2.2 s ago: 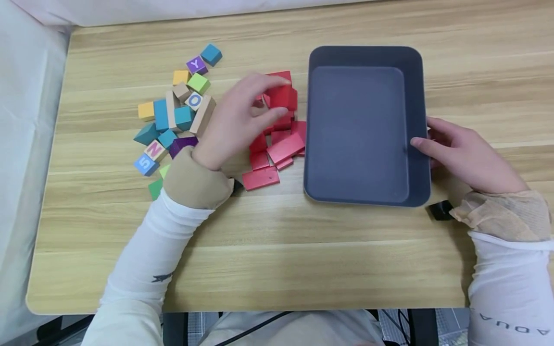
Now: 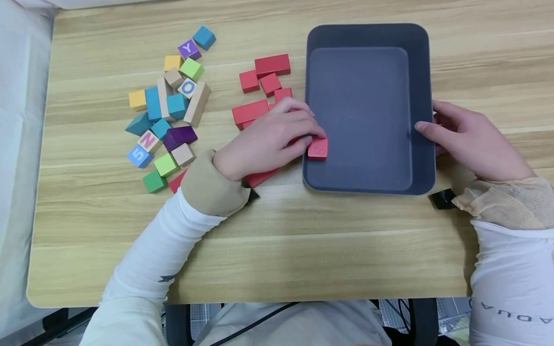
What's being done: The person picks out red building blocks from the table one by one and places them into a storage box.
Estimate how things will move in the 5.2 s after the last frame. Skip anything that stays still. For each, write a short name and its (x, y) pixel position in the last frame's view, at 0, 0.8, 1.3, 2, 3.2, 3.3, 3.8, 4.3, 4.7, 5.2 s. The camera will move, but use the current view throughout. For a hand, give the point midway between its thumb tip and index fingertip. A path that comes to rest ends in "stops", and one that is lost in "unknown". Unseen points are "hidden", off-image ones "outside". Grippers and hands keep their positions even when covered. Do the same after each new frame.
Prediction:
left hand: (318, 139) (312, 138) (313, 139) (314, 137) (328, 140) (328, 140) (321, 126) (317, 131) (321, 136) (320, 138)

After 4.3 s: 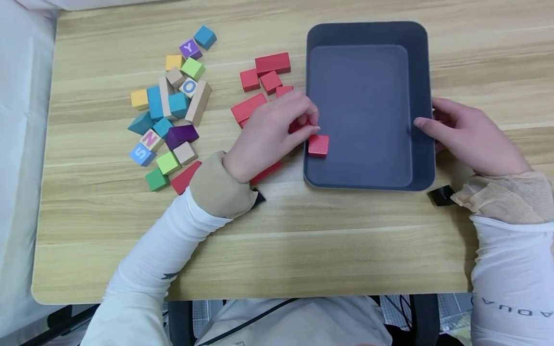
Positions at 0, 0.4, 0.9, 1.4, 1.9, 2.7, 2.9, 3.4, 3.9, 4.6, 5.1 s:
flat red rectangular block: (300, 123) (309, 128) (312, 129) (316, 131) (333, 151) (329, 156) stops
left hand: (317, 128) (321, 134) (320, 135) (323, 138) (325, 146) (311, 108) (301, 94) (302, 111) (304, 119) (302, 123) (302, 113)

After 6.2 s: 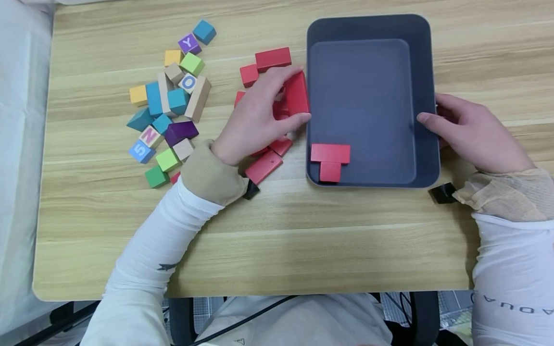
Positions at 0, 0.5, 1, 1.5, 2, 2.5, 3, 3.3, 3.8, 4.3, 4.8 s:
red rectangular block: (297, 94) (307, 104) (315, 108) (321, 125) stops
red cube block: hidden hidden hidden hidden hidden hidden hidden (292, 105) (302, 97) (309, 114) (317, 115)
left hand: (307, 93) (318, 116) (323, 118) (319, 131) (314, 110) (304, 111) (303, 108) (299, 100) (303, 93) (321, 119) (329, 122)

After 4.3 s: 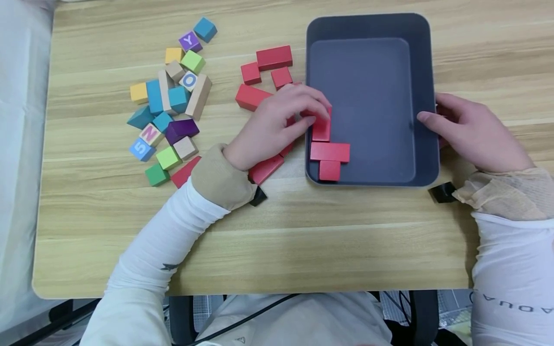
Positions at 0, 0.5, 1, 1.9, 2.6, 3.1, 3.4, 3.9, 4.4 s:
left hand: (321, 118) (330, 120) (326, 126) (303, 93) (304, 99) (305, 88) (292, 84) (280, 100) (279, 89)

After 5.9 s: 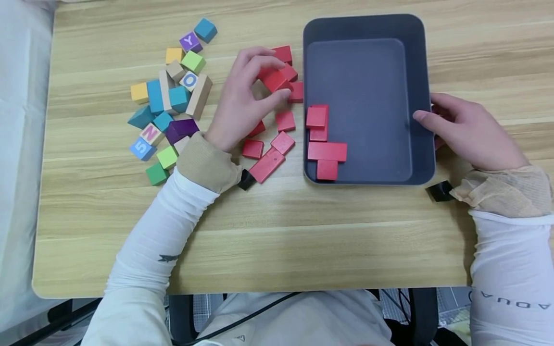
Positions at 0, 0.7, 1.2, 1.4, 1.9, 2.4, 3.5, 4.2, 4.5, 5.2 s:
red cube block: (316, 117) hidden hidden hidden hidden hidden hidden (333, 120) (333, 117) (349, 103)
thick red rectangular block: (274, 79) (304, 102) (316, 99) (325, 105) (341, 119) (347, 116) (352, 123) (351, 123) (351, 123) (358, 124)
left hand: (287, 77) (318, 112) (328, 109) (330, 112) (345, 129) (354, 126) (349, 129) (342, 119) (335, 114) (342, 117)

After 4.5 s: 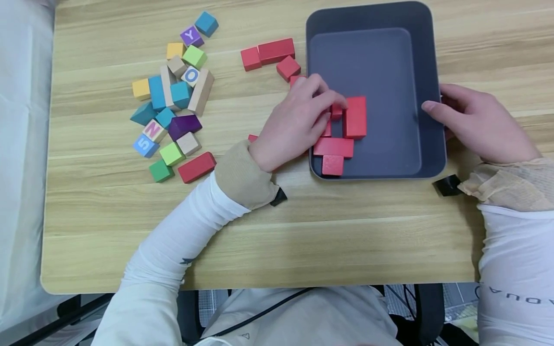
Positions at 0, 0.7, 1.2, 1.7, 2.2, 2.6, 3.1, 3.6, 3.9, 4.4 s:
red cube block: (337, 111) (354, 97) stops
thick red rectangular block: (355, 117) (363, 118) (368, 121) stops
flat red rectangular block: hidden hidden hidden (273, 161) (273, 161) (274, 159) (279, 149) (279, 120) (275, 121) (287, 139)
left hand: (339, 108) (347, 111) (341, 116) (306, 99) (296, 125) (278, 145) (284, 136) (295, 108) (282, 116) (290, 140)

